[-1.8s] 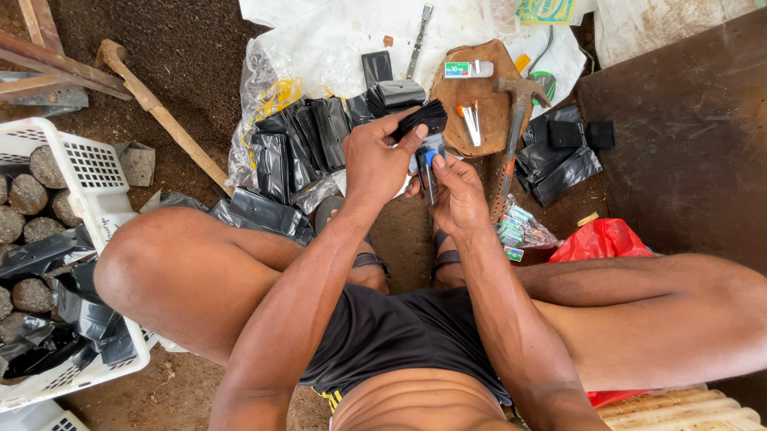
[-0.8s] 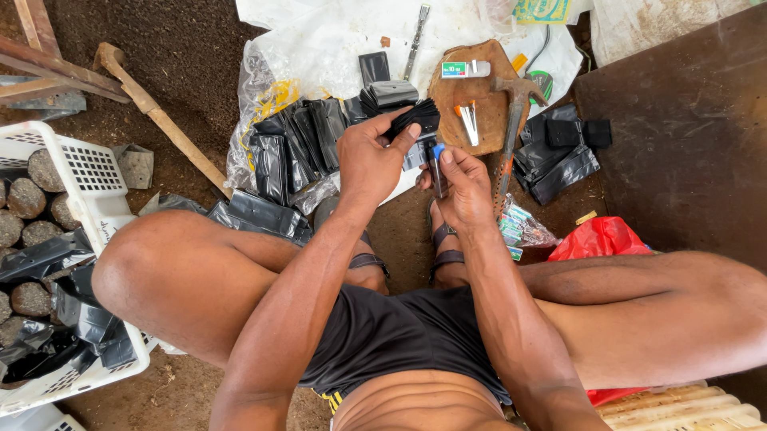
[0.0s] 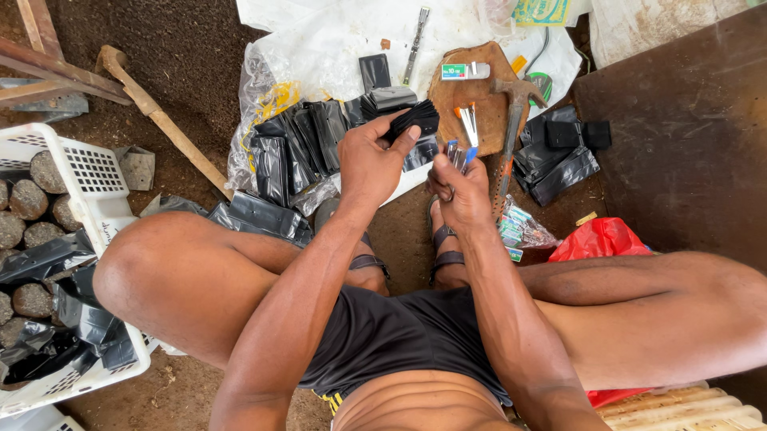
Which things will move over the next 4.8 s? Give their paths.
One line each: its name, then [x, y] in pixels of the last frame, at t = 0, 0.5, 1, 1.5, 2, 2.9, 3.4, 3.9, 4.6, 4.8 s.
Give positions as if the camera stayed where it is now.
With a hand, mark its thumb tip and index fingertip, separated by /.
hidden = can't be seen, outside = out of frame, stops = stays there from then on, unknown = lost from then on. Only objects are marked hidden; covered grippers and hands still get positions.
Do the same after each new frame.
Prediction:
bundle of folded black plastic bags: [412, 121] [420, 131] [418, 131] [420, 133] [421, 133] [400, 109] [408, 120] [413, 125] stops
blue and metal stapler: [458, 159] [484, 159] [477, 161] [464, 169] [480, 163] [435, 177] [422, 179] [420, 177] [429, 172] [436, 170]
left hand: [415, 133]/[408, 115] [426, 142]/[424, 140] [420, 133]/[418, 138] [425, 140]/[417, 143] [425, 143]/[421, 137] [402, 123]/[394, 114] [410, 133]/[405, 116] [416, 136]/[411, 116] stops
right hand: [440, 158]/[438, 155] [451, 153]/[447, 139] [444, 156]/[449, 163] [447, 157]/[457, 159] [442, 159]/[457, 152] [453, 156]/[429, 152] [428, 165]/[414, 165] [424, 164]/[414, 161] [433, 162]/[422, 160] [443, 157]/[431, 155]

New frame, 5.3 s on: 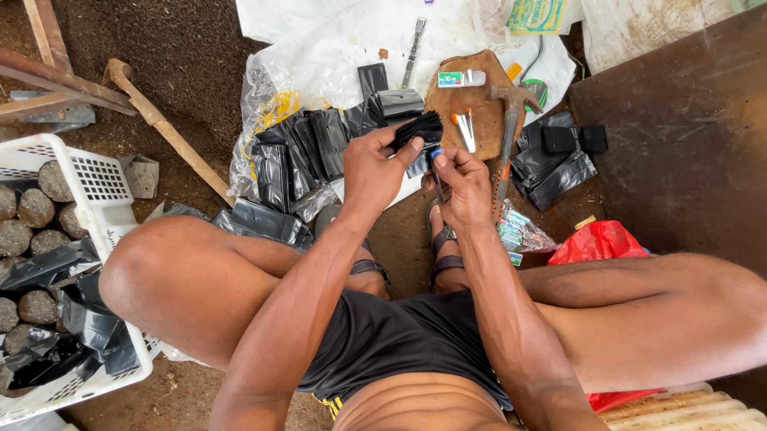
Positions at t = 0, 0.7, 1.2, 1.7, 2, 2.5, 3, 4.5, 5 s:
bundle of folded black plastic bags: [417, 129] [419, 133] [415, 137] [415, 139] [416, 139] [408, 126] [401, 119] [409, 126] [412, 128]
blue and metal stapler: [437, 171] [478, 162] [472, 162] [475, 164] [469, 169] [459, 172] [419, 185] [433, 172] [434, 171]
left hand: [419, 143]/[414, 125] [428, 152]/[422, 150] [415, 136]/[416, 145] [422, 144]/[417, 150] [420, 146]/[413, 149] [411, 135]/[405, 134] [404, 130]/[400, 130] [412, 136]/[406, 135] [415, 138]/[408, 137]
right hand: [439, 156]/[432, 154] [448, 157]/[443, 149] [438, 160]/[445, 165] [445, 151]/[450, 171] [437, 160]/[447, 162] [424, 173]/[430, 170] [422, 171]/[412, 172] [439, 160]/[429, 159] [438, 160]/[431, 160]

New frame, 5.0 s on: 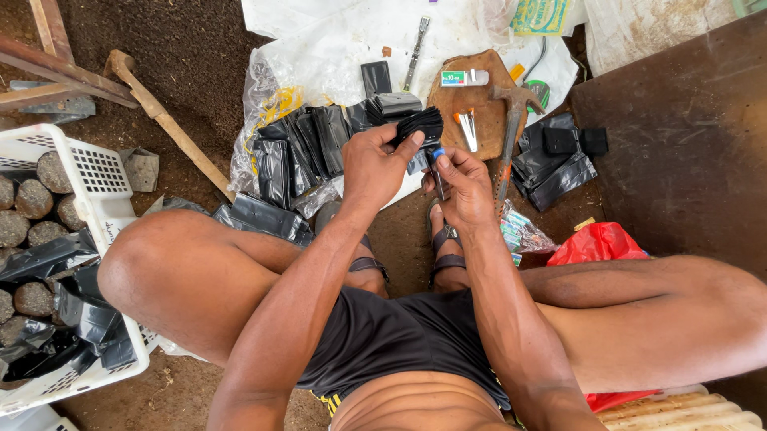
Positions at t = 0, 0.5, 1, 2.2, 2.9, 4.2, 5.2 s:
bundle of folded black plastic bags: [417, 126] [415, 126] [416, 133] [413, 134] [411, 145] [413, 109] [430, 93]
blue and metal stapler: [437, 170] [465, 163] [479, 162] [471, 158] [447, 160] [466, 147] [449, 159]
left hand: [420, 136]/[413, 135] [418, 139]/[411, 134] [420, 137]/[419, 137] [418, 136]/[413, 142] [416, 151]/[408, 154] [415, 117]/[413, 124] [433, 102]/[428, 106]
right hand: [443, 158]/[435, 159] [441, 159]/[445, 158] [440, 161]/[443, 144] [432, 160]/[444, 162] [431, 158]/[447, 169] [429, 149]/[447, 147] [459, 140]/[443, 145]

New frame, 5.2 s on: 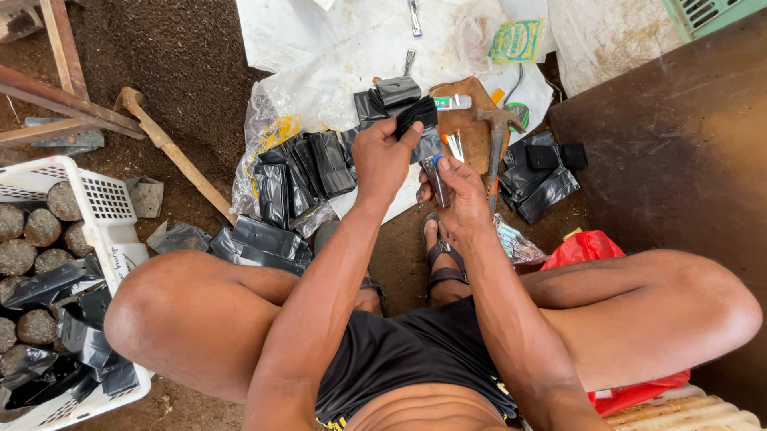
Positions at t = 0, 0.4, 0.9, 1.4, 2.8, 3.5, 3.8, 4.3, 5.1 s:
bundle of folded black plastic bags: [415, 117] [419, 119] [422, 120] [419, 122] [425, 131] [420, 138] [419, 140] [422, 138] [408, 124]
blue and metal stapler: [436, 177] [433, 175] [432, 174] [439, 173] [474, 154] [475, 153] [464, 156] [474, 154] [454, 167]
left hand: [418, 125]/[414, 129] [423, 128]/[420, 136] [426, 129]/[425, 127] [424, 131]/[420, 129] [428, 145]/[423, 143] [420, 137]/[421, 146] [423, 141]/[420, 150] [429, 147]/[424, 151] [414, 133]/[406, 137]
right hand: [445, 160]/[430, 164] [439, 158]/[426, 162] [434, 157]/[424, 159] [447, 156]/[433, 161] [449, 151]/[451, 152] [439, 152]/[448, 155] [442, 151]/[450, 158] [446, 148]/[451, 149] [447, 166]/[445, 162]

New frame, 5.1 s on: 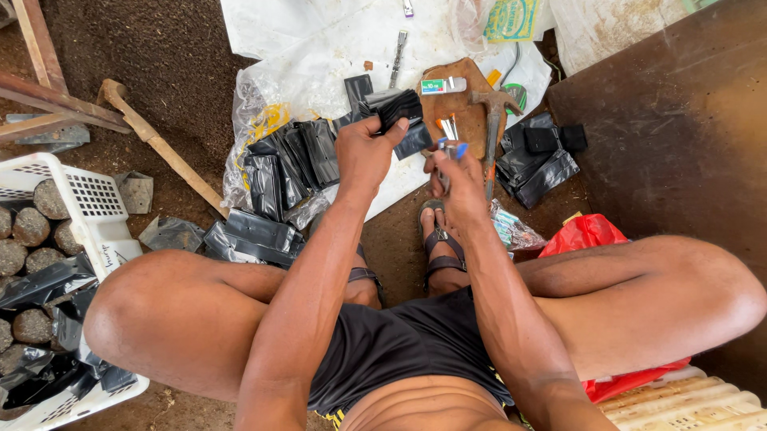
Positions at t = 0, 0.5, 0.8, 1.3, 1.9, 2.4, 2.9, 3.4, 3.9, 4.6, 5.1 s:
bundle of folded black plastic bags: [399, 114] [399, 113] [405, 116] [408, 117] [407, 117] [408, 117] [409, 118] [412, 129] [411, 135] [410, 132] [409, 123]
blue and metal stapler: [447, 157] [418, 169] [419, 170] [421, 169] [433, 161] [434, 161] [457, 155] [467, 149] [465, 152] [469, 149] [459, 157]
left hand: [405, 123]/[398, 127] [405, 122]/[398, 123] [412, 126]/[409, 133] [413, 128]/[410, 133] [412, 130]/[404, 132] [413, 129]/[406, 132] [415, 130]/[409, 133] [416, 136]/[414, 139] [414, 135]/[411, 150] [418, 136]/[412, 143] [414, 135]/[408, 138]
right hand: [440, 156]/[438, 152] [425, 158]/[414, 160] [422, 160]/[412, 160] [422, 160]/[414, 159] [437, 150]/[428, 150] [437, 150]/[430, 151] [442, 150]/[444, 159] [437, 152]/[434, 137] [435, 149]/[440, 151] [441, 144]/[442, 147] [424, 158]/[429, 158]

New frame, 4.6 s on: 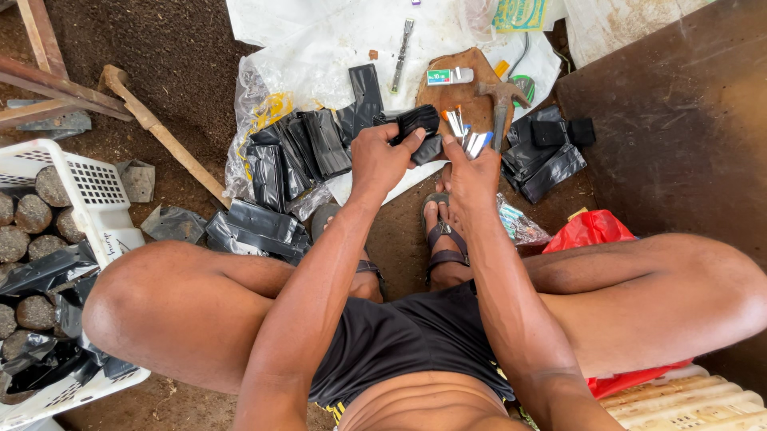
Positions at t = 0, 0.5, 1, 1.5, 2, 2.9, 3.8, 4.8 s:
bundle of folded black plastic bags: [416, 125] [415, 116] [401, 100] [408, 110] [414, 113] [415, 113] [418, 124] [417, 125]
blue and metal stapler: [476, 144] [465, 151] [438, 164] [426, 167] [426, 164] [438, 160] [475, 144] [474, 145]
left hand: [424, 130]/[418, 137] [419, 128]/[413, 131] [406, 114]/[401, 119] [413, 122]/[406, 126] [418, 126]/[412, 133] [418, 128]/[411, 132] [418, 129]/[418, 134] [423, 131]/[418, 137]
right hand: [447, 138]/[448, 141] [429, 152]/[435, 152] [453, 144]/[431, 149] [432, 151]/[418, 153] [429, 153]/[420, 156] [443, 147]/[434, 149] [442, 148]/[442, 128] [447, 143]/[450, 147]

